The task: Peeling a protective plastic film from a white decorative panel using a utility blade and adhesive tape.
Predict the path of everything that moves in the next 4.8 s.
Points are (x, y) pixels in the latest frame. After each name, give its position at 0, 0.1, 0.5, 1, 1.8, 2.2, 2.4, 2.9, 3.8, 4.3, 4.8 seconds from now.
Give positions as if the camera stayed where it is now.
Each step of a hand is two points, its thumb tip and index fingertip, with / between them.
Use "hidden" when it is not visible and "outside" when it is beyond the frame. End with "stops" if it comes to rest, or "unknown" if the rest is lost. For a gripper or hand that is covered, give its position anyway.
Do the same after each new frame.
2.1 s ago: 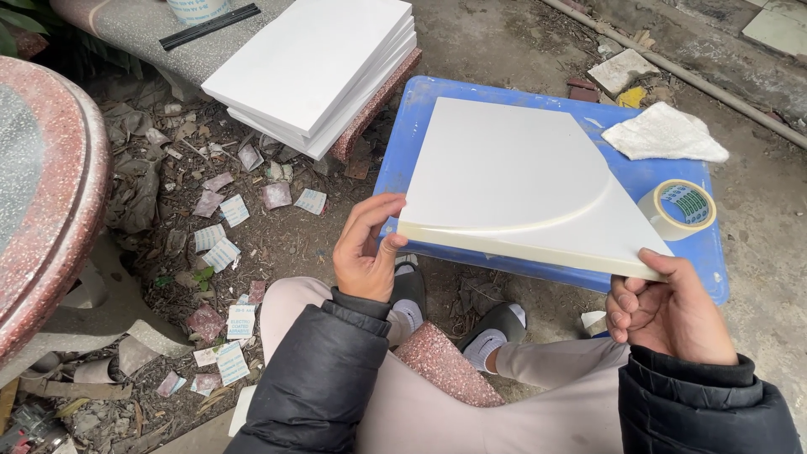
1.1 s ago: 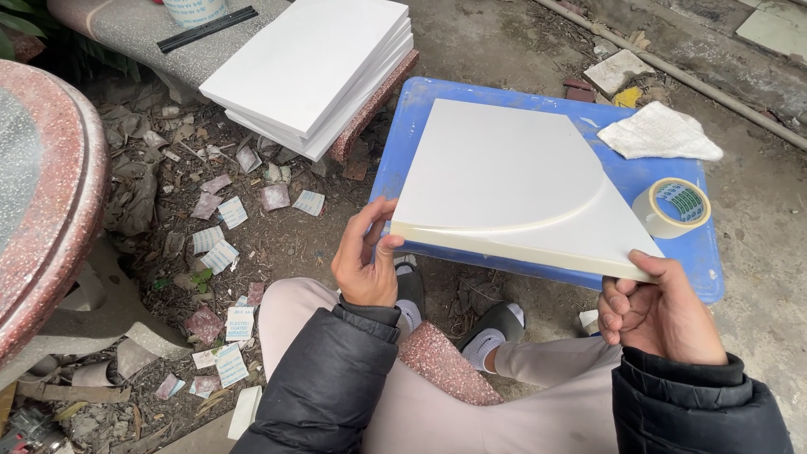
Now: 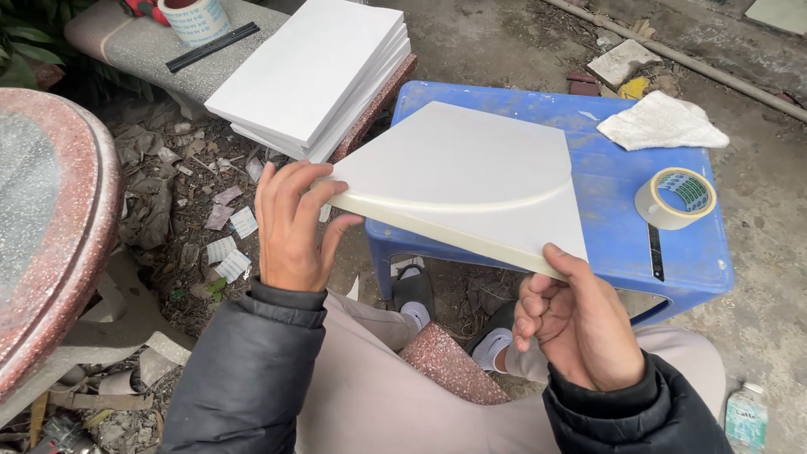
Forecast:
white panel with curved groove: (473, 180) (473, 180) (477, 179) (496, 194) (504, 203) (503, 209) (496, 209) (490, 216) (487, 203) (493, 213) (505, 245)
left hand: (359, 209)/(340, 188) (355, 202)/(338, 187) (350, 188)/(354, 176) (366, 214)/(360, 209) (359, 226)/(379, 215) (357, 259)/(363, 256) (368, 270)/(370, 271) (401, 283)/(402, 278) (474, 266)/(472, 259) (531, 213)/(527, 211) (567, 190)/(550, 161)
right hand: (552, 249)/(536, 291) (550, 248)/(536, 291) (645, 237)/(539, 285) (595, 228)/(578, 250) (592, 248)/(568, 276) (578, 254)/(551, 279) (563, 257)/(532, 276) (542, 267)/(527, 293) (509, 290)/(498, 282) (500, 301)/(496, 299) (497, 310)/(498, 308)

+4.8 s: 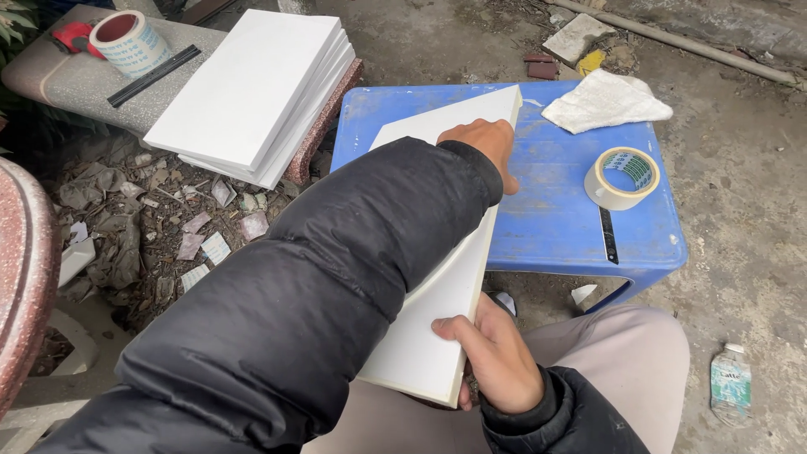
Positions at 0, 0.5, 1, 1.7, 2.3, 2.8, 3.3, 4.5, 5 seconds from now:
white panel with curved groove: (451, 252) (417, 238) (421, 226) (445, 228) (462, 222) (467, 219) (473, 217) (426, 189) (423, 184)
left hand: (512, 186)/(492, 158) (434, 201)/(431, 194) (435, 268)/(435, 220) (379, 334)/(393, 276) (340, 332)/(357, 303) (321, 323)/(352, 298) (343, 310)/(354, 281) (329, 264)/(334, 259) (337, 272)/(323, 260)
right hand: (440, 325)/(445, 321) (441, 326)/(442, 319) (440, 318)/(438, 311) (522, 285)/(513, 286) (573, 264)/(560, 295) (589, 257)/(571, 285) (600, 255)/(589, 293) (466, 268)/(480, 267) (575, 223)/(575, 206)

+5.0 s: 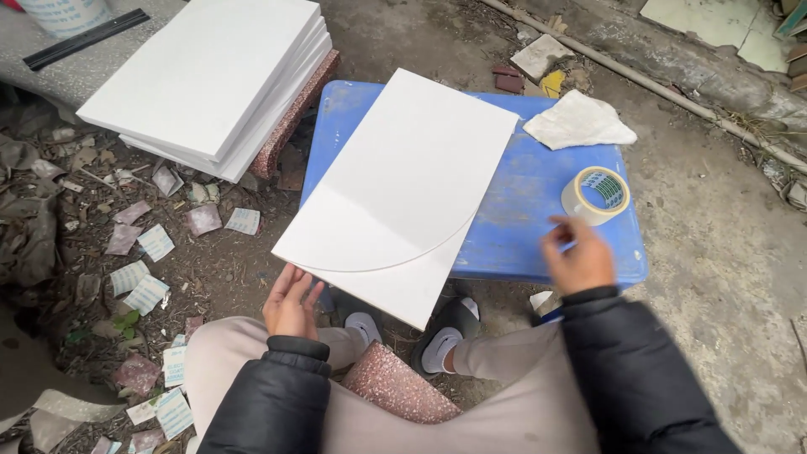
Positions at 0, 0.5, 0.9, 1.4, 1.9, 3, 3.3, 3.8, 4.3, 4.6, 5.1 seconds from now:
roll of masking tape: (595, 195) (549, 231) (446, 360) (454, 356) (487, 324) (470, 328) (468, 329) (468, 329) (469, 329) (471, 325) (472, 319)
left hand: (309, 278)/(292, 264) (397, 319)/(374, 287) (423, 355)/(417, 348) (387, 321)/(379, 327) (290, 270)/(287, 275) (286, 260)/(282, 266) (285, 259)/(281, 265) (288, 258)/(284, 265) (299, 264)/(284, 250) (309, 262)/(303, 258) (323, 265)/(314, 263)
right hand: (550, 237)/(550, 220) (538, 251)/(549, 222) (440, 379)/(442, 361) (436, 349)/(448, 347) (467, 306)/(485, 323) (449, 311)/(473, 327) (448, 314)/(472, 330) (449, 314)/(471, 330) (451, 311)/(472, 329) (453, 308)/(473, 326) (452, 300)/(472, 320)

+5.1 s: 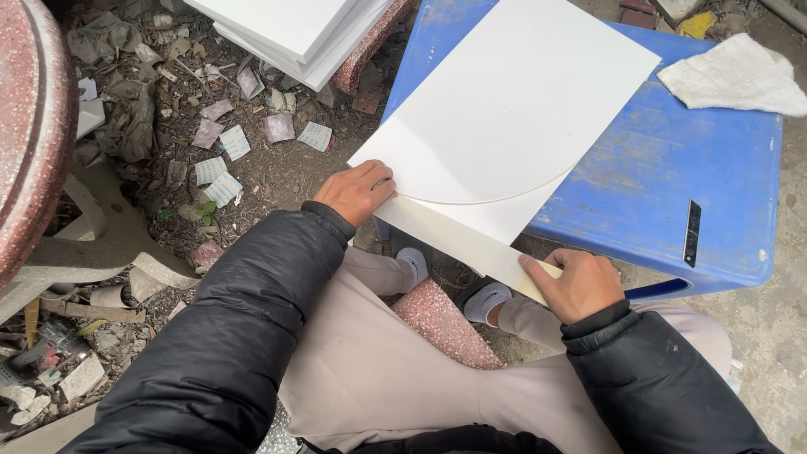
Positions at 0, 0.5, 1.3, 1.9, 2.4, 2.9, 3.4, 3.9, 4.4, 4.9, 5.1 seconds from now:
roll of masking tape: (547, 280) (547, 279) (528, 281) (511, 276) (510, 277) stops
left hand: (396, 191)/(388, 187) (403, 195)/(397, 186) (445, 234)/(439, 213) (471, 260)/(476, 259) (481, 261)/(450, 230) (451, 214)/(388, 194) (424, 203)/(369, 184) (403, 187)/(358, 174) (444, 202)/(384, 188) (405, 181)/(361, 176) (439, 214)/(385, 201)
right hand: (527, 255)/(542, 281) (527, 255)/(544, 280) (513, 258)/(527, 281) (500, 248)/(508, 270) stops

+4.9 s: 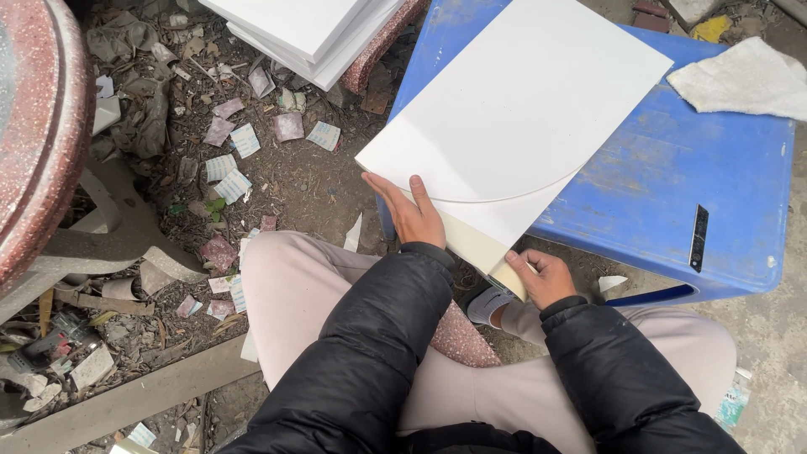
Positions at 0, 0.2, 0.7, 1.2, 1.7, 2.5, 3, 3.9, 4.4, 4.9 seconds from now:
roll of masking tape: (511, 277) (509, 277) (509, 276) (507, 276) (510, 278) (531, 280) (544, 281) (637, 195) stops
left hand: (411, 179)/(368, 173) (444, 212)/(391, 199) (523, 316)/(479, 272) (456, 243)/(457, 236) (422, 235)/(412, 224) (512, 241)/(512, 246) (492, 258)/(498, 249) (450, 273)/(450, 231) (412, 202)/(403, 202) (386, 193)/(402, 199)
right hand: (510, 249)/(514, 272) (508, 248)/(512, 270) (506, 253)/(512, 276) (507, 247)/(506, 269) (506, 249)/(506, 268) (496, 287)/(512, 294) (541, 269)/(542, 271) (535, 239)/(545, 225) (499, 259)/(473, 256) (503, 260)/(484, 258)

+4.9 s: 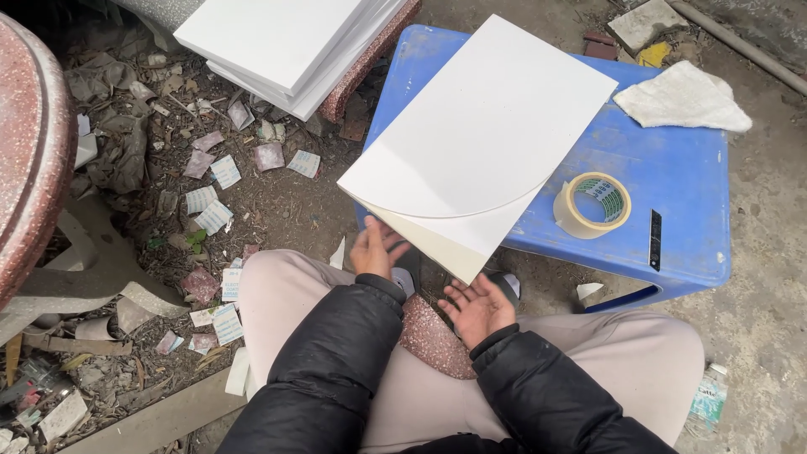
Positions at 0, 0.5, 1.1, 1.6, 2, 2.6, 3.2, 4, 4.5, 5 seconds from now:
white panel with curved groove: (480, 144) (476, 145) (499, 118) (496, 127) (493, 150) (494, 148) (494, 148) (473, 151) (445, 147) (440, 145)
roll of masking tape: (593, 206) (593, 206) (593, 206) (593, 206) (593, 206) (588, 214) (541, 296) (577, 294) (517, 303) (440, 287)
left hand: (368, 217)/(384, 223) (382, 212)/(369, 210) (387, 135)/(395, 139) (363, 146)/(383, 156) (345, 188)/(338, 187) (431, 236)/(419, 214) (496, 290)/(491, 284) (436, 266)/(421, 258) (366, 254)/(367, 244) (393, 279)/(352, 276)
right hand: (484, 276)/(466, 275) (463, 250)/(453, 250) (551, 196)/(526, 203) (538, 212)/(515, 219) (495, 259)/(482, 262) (587, 228)/(597, 230) (544, 305)/(537, 309) (576, 286)/(572, 299) (519, 303)/(522, 312) (453, 300)/(453, 291)

